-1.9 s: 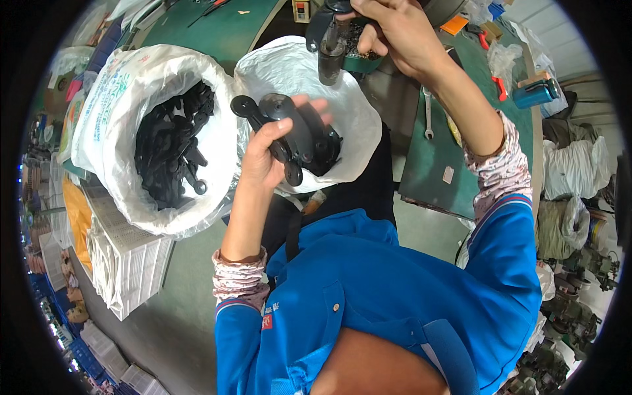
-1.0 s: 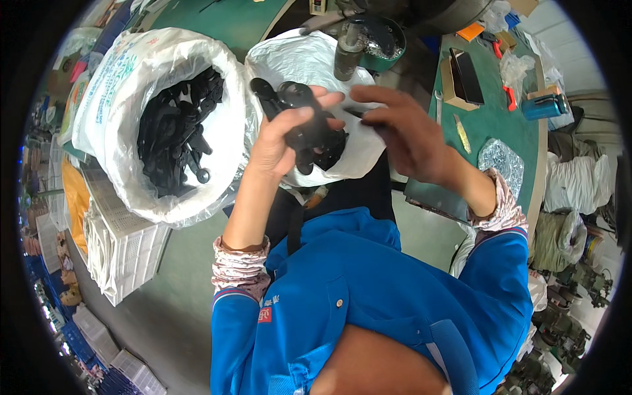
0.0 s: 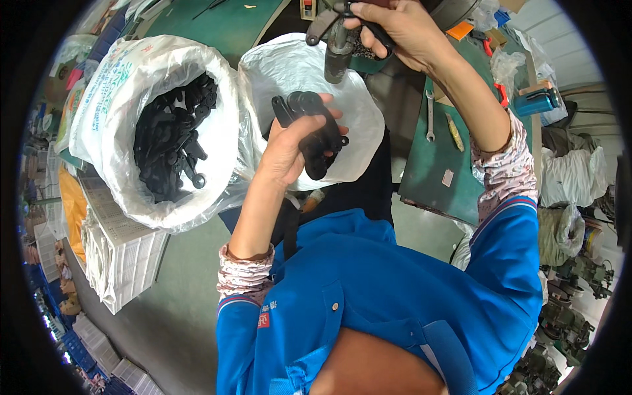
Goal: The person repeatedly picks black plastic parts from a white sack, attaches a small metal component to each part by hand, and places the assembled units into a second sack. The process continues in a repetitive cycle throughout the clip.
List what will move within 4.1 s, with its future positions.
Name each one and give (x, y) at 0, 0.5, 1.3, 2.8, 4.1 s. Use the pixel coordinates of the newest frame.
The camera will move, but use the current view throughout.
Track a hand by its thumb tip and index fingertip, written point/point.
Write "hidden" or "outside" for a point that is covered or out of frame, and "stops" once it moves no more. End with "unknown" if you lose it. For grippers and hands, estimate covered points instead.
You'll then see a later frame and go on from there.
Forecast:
bunch of black plastic parts: (311, 128) (321, 131) (314, 136) (316, 142) hidden
black plastic lever part: hidden (354, 84) (354, 12) hidden hidden
left hand: (323, 115)/(328, 99) (335, 112)/(339, 104) (311, 113)/(321, 106) (314, 112)/(317, 93) (319, 116)/(328, 105)
right hand: outside/(342, 3) (352, 83)/(341, 80) outside outside (342, 97)/(328, 88)

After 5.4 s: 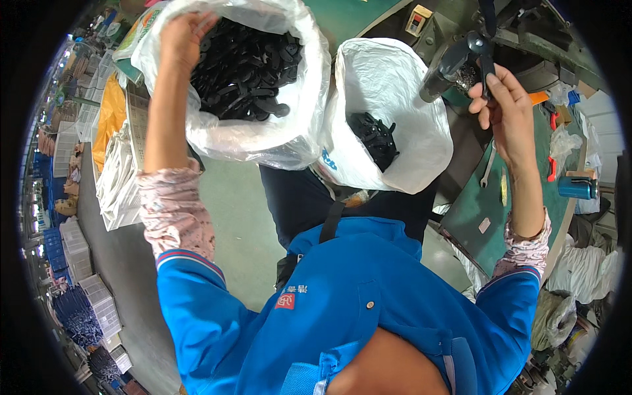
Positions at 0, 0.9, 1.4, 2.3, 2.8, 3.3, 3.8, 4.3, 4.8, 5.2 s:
bunch of black plastic parts: hidden hidden hidden hidden (232, 69) (262, 97) (358, 111) (386, 113) (385, 111) (387, 107)
black plastic lever part: hidden hidden hidden hidden hidden hidden hidden (435, 113) (474, 43) (467, 50)
left hand: (196, 14)/(200, 9) (212, 60)/(211, 48) (206, 64)/(203, 48) (268, 97)/(283, 84) (239, 68)/(228, 58) (261, 106)/(260, 83) (353, 123)/(354, 91) (388, 123)/(386, 89) (383, 112)/(383, 87) (395, 111)/(391, 87)
right hand: (490, 75)/(479, 65) (392, 173)/(387, 159) (383, 172)/(375, 161) (378, 184)/(369, 172) (382, 192)/(375, 181) (386, 159)/(382, 146) (404, 109)/(410, 100) (443, 114)/(433, 100) (483, 29)/(473, 38) (431, 119)/(439, 100)

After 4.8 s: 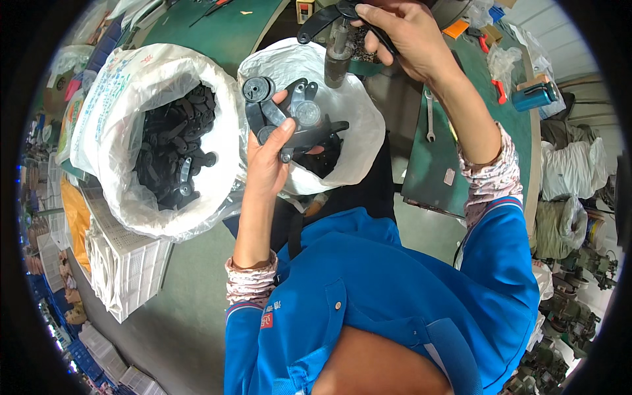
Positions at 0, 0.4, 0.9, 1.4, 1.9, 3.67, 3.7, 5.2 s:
bunch of black plastic parts: (293, 118) (295, 113) (302, 119) (328, 129) (337, 134) (329, 133) (330, 134) (327, 127)
black plastic lever part: hidden hidden hidden (344, 103) (354, 60) hidden hidden hidden
black plastic lever part: hidden hidden hidden hidden hidden (382, 94) (383, 93) (342, 26)
left hand: (289, 122)/(285, 95) (301, 115)/(294, 91) (294, 113)/(309, 107) (316, 121)/(327, 116) (331, 128)/(340, 119) (326, 131)/(324, 115) (328, 134)/(326, 117) (326, 131)/(314, 99)
right hand: outside/(351, 5) (339, 107)/(344, 83) (335, 151)/(322, 130) (357, 117)/(349, 89) (360, 61)/(347, 60) (384, 78)/(368, 91) (382, 79)/(365, 96) (347, 107)/(338, 80)

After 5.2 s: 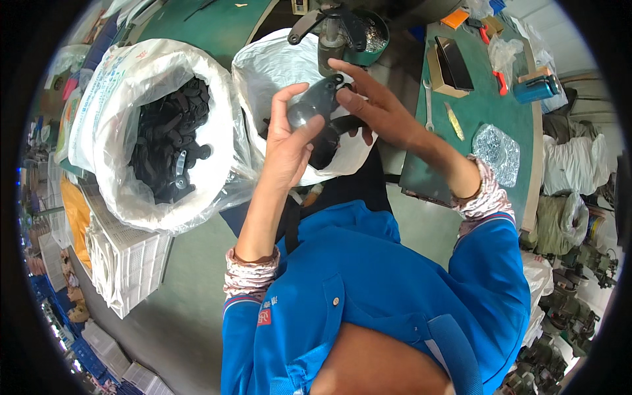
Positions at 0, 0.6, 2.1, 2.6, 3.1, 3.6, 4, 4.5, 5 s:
bunch of black plastic parts: (321, 117) (296, 120) (300, 104) hidden hidden hidden hidden hidden hidden
black plastic lever part: hidden (320, 114) (339, 13) (339, 13) hidden hidden hidden hidden hidden
black plastic lever part: hidden hidden hidden (336, 102) (345, 9) (337, 12) (338, 18) hidden hidden
black plastic lever part: hidden hidden hidden (302, 112) (300, 120) (303, 125) (343, 137) (399, 91) (390, 122)
left hand: (320, 120)/(308, 88) (305, 119)/(306, 101) (309, 115)/(317, 104) (307, 118)/(336, 120) (311, 116)/(329, 114) (319, 127)/(333, 125) (357, 156)/(366, 157) (192, 103)/(161, 109) (201, 105)/(179, 84)
right hand: (341, 96)/(333, 70) (318, 120)/(316, 116) (343, 80)/(333, 74) (349, 98)/(325, 91) outside outside/(336, 3) (347, 135)/(325, 146) (407, 77)/(385, 78) (394, 111)/(377, 114)

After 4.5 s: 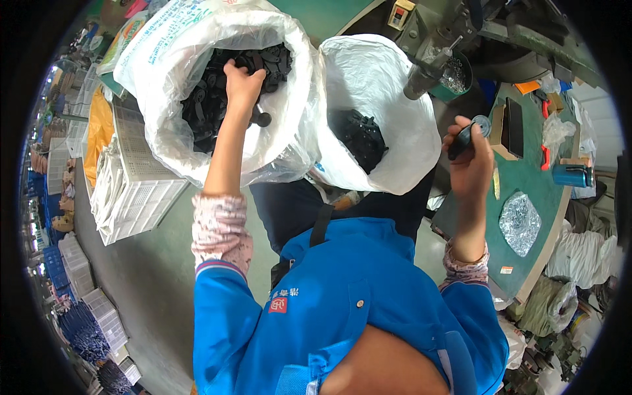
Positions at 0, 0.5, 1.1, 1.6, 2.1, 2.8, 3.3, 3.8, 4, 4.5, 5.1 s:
bunch of black plastic parts: hidden hidden hidden hidden (250, 68) (237, 98) (359, 125) (376, 124) (374, 124) (386, 142) (380, 154)
black plastic lever part: (467, 137) (450, 155) (439, 160) (429, 157) (421, 164) (406, 158) (416, 106) (484, 69) (471, 54) (459, 61) (459, 61)
left hand: (266, 68)/(231, 60) (269, 72)/(254, 44) (254, 64)/(249, 39) (250, 93)/(264, 63) (252, 92)/(263, 70) (227, 98)/(229, 79) (366, 138)/(363, 99) (380, 131)/(377, 96) (376, 131)/(375, 97) (388, 156)/(395, 120) (373, 128)/(393, 131)
right hand: (478, 128)/(460, 120) (455, 152)/(438, 149) (443, 158)/(427, 156) (434, 154)/(417, 154) (428, 158)/(410, 157) (417, 150)/(397, 143) (413, 100)/(399, 89) (486, 40)/(472, 32) (462, 27)/(448, 32) (423, 104)/(407, 104) (434, 137)/(420, 124)

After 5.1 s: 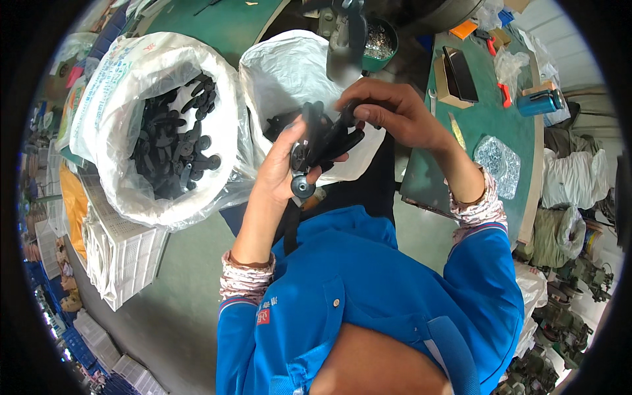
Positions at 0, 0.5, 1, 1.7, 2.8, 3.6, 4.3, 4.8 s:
bunch of black plastic parts: (316, 146) (304, 131) (309, 127) (328, 159) (294, 105) (325, 129) (321, 125) (320, 136)
black plastic lever part: (351, 114) (360, 9) (354, 17) hidden hidden hidden hidden hidden
black plastic lever part: hidden hidden hidden (344, 116) (349, 18) hidden hidden hidden
black plastic lever part: hidden hidden hidden hidden hidden (346, 100) (351, 19) (349, 15)
left hand: (299, 123)/(323, 118) (287, 115)/(307, 102) (306, 112)/(310, 104) (319, 117)/(347, 122) (272, 94)/(284, 81) (338, 123)/(337, 103) (318, 116)/(317, 109) (293, 98)/(318, 99)
right hand: (359, 111)/(342, 103) outside (352, 98)/(343, 69) (351, 110)/(330, 107) (338, 132)/(331, 117) (353, 99)/(339, 85) (357, 37)/(345, 35) (358, 141)/(333, 121)

